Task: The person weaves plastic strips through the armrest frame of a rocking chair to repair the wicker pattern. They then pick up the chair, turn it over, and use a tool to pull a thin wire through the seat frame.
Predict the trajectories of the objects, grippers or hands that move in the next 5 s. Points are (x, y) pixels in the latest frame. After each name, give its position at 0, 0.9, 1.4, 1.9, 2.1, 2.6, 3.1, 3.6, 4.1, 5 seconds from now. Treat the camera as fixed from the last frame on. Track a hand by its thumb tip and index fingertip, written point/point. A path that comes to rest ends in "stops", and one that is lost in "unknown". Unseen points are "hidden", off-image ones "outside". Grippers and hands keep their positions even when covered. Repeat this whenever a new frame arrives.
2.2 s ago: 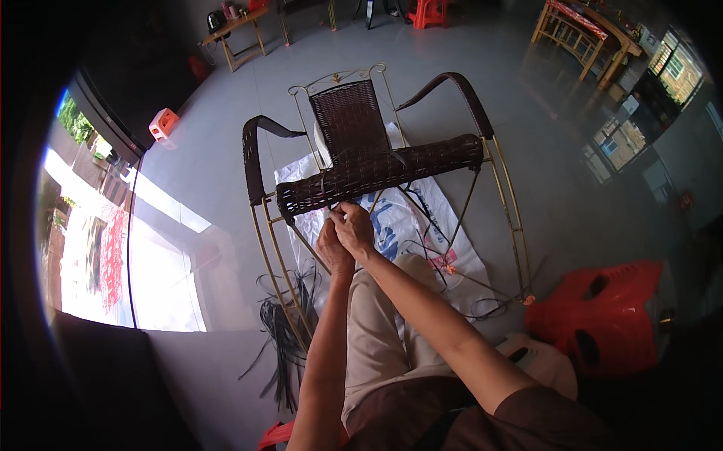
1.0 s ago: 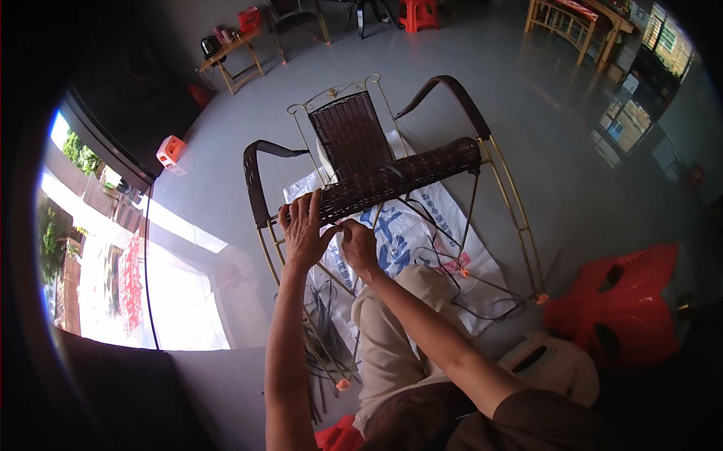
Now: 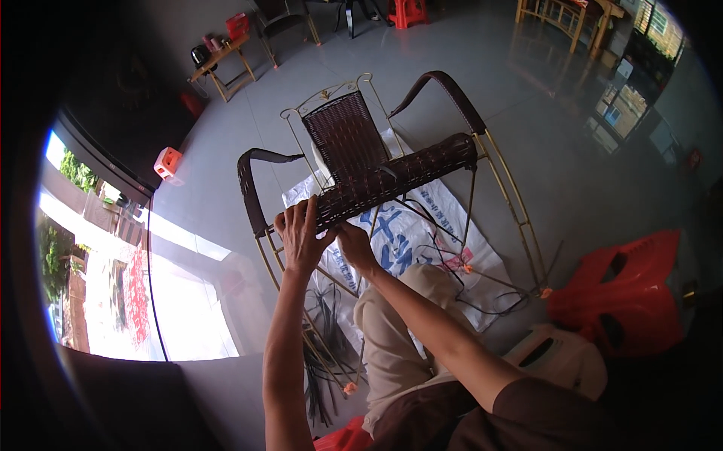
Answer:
left hand: (328, 232)/(312, 197) (326, 236)/(314, 196) (333, 234)/(314, 198) (321, 242)/(313, 197) (318, 242)/(311, 195) (316, 241)/(311, 197) (322, 235)/(315, 195) (312, 232)/(313, 197) (318, 236)/(313, 198) (329, 229)/(312, 196)
right hand: (339, 229)/(333, 229) (339, 233)/(342, 232) (337, 243)/(334, 240) (335, 234)/(331, 228) (350, 236)/(348, 224) (337, 226)/(332, 231) (338, 229)/(336, 240) (334, 228)/(333, 236) (330, 229)/(322, 227) (352, 241)/(347, 243)

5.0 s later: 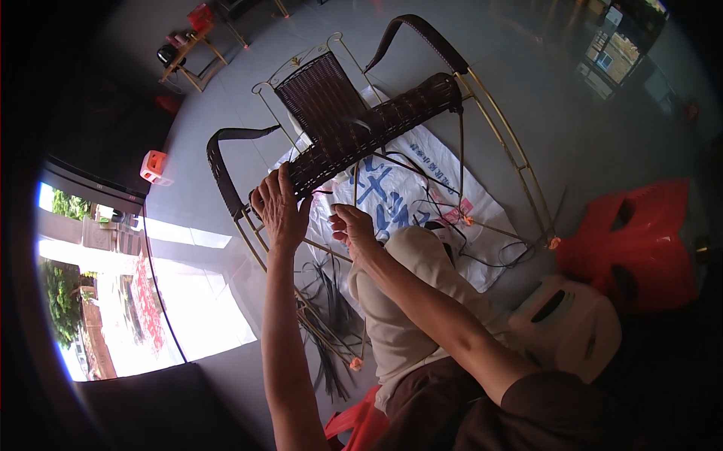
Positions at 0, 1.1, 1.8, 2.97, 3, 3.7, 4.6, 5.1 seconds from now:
long dark plastic weaving strip: (322, 193) (305, 198) (309, 195) (309, 195) (311, 194) (316, 189) (311, 194) (317, 191)
left hand: (308, 198)/(283, 165) (293, 203)/(284, 160) (293, 202)/(281, 160) (289, 201)/(287, 158) (289, 199)/(288, 158) (297, 196)/(291, 154) (295, 200)/(287, 159) (307, 196)/(284, 161)
right hand: (336, 206)/(332, 209) (315, 192)/(311, 195) (311, 192)/(306, 195) (310, 186)/(311, 191) (311, 186)/(312, 190) (322, 184)/(322, 181) (316, 184)/(321, 181) (321, 191)/(324, 187)

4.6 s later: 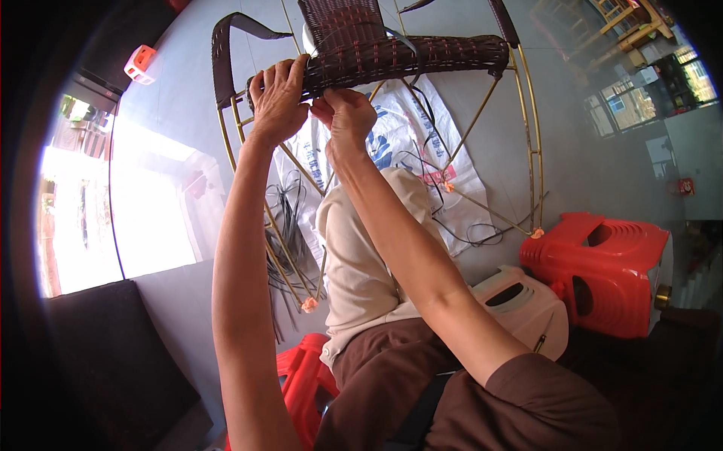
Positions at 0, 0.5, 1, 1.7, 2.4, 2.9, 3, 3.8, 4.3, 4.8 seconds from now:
long dark plastic weaving strip: (317, 99) (324, 99) (312, 112) (319, 115) (326, 112) (328, 110) (331, 109) (316, 112) stops
left hand: (295, 102)/(306, 55) (312, 101)/(303, 56) (328, 101)/(304, 58) (325, 102)/(302, 57) (323, 101)/(303, 58) (319, 99)/(300, 57) (314, 107)/(305, 57) unknown
right hand: (328, 91)/(333, 90) (330, 100)/(333, 98) (321, 94)/(312, 81) (308, 98)/(296, 91) (317, 103)/(310, 92) (327, 96)/(325, 85) (333, 94)/(329, 89) (331, 75)/(312, 78) (337, 69)/(330, 65) (334, 82)/(325, 77)

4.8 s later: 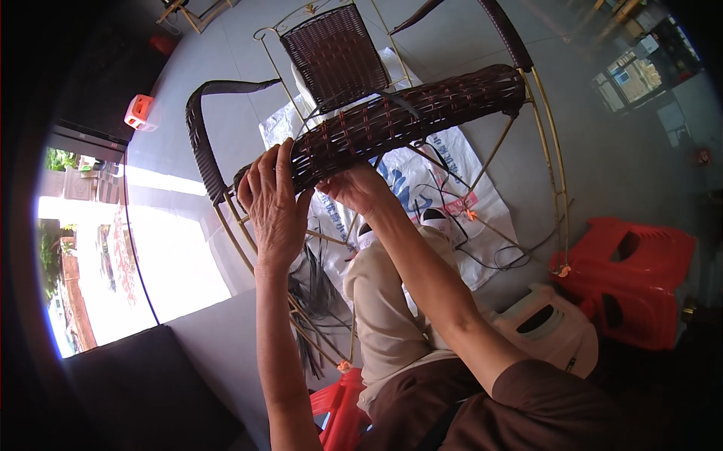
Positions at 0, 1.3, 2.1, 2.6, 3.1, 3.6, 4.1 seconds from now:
brown wicker chair with gold metal frame: (371, 117) (371, 117) (372, 126) (380, 138) (406, 200) (420, 222) (422, 220)
long dark plastic weaving strip: (320, 184) (409, 138) stops
left hand: (303, 190)/(287, 141) (212, 170)/(199, 144) (212, 88)/(205, 107) (199, 106)/(199, 122) (189, 175)/(194, 191) (184, 178)/(203, 195) (199, 199)/(197, 205)
right hand: (330, 150)/(319, 144) (540, 127)/(528, 115) (459, 3)/(479, 9) (499, 16)/(507, 17) (559, 67)/(571, 71) (579, 100)/(590, 102) (594, 116)/(605, 120)

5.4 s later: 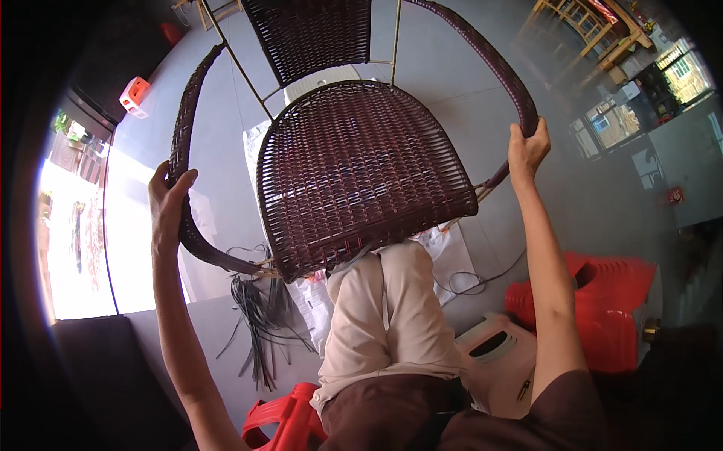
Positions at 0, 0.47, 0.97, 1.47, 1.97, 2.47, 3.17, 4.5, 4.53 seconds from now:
brown wicker chair with gold metal frame: (355, 161) (370, 162) (365, 174) stops
long dark plastic weaving strip: (352, 257) (352, 259) (352, 261) (352, 264) (350, 324) (401, 345) (489, 278) (414, 346) (416, 345)
left hand: (191, 171)/(176, 167) (192, 164)/(184, 154) unknown
right hand: (518, 125)/(525, 126) (496, 123)/(525, 122) (400, 186)/(420, 166) (349, 270)/(357, 258) (374, 360)/(373, 357) (458, 380)/(457, 375) (623, 257)/(622, 252) (474, 336)/(468, 335) (486, 330)/(479, 331)

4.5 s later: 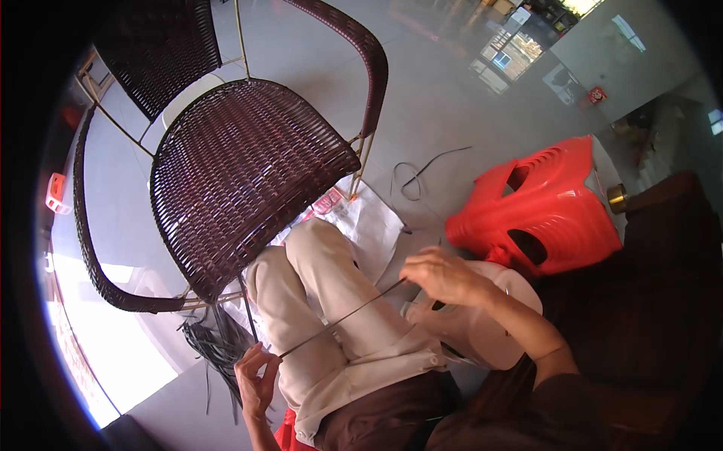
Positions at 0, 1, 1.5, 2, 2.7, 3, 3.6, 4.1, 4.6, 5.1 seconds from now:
long dark plastic weaving strip: (341, 319) (307, 354) (335, 346) (363, 304) (302, 349) (314, 347) (318, 343) (324, 335) (343, 321) (301, 365)
left hand: (276, 361)/(274, 362) (314, 362)/(309, 346) (289, 402)/(294, 401) (266, 421)/(269, 418) (309, 354)/(307, 343) (294, 387)/(300, 391) (270, 416)/(277, 425) (266, 418)/(274, 427) (271, 435)/(279, 441) (247, 386)/(239, 363)
right hand: (416, 277)/(409, 281) (313, 358)/(315, 351) (381, 296)/(382, 295) (448, 214)/(445, 217) (317, 350)/(316, 348) (341, 307)/(343, 307) (379, 264)/(375, 263) (395, 247)/(391, 245) (416, 213)/(413, 210) (342, 286)/(338, 284)

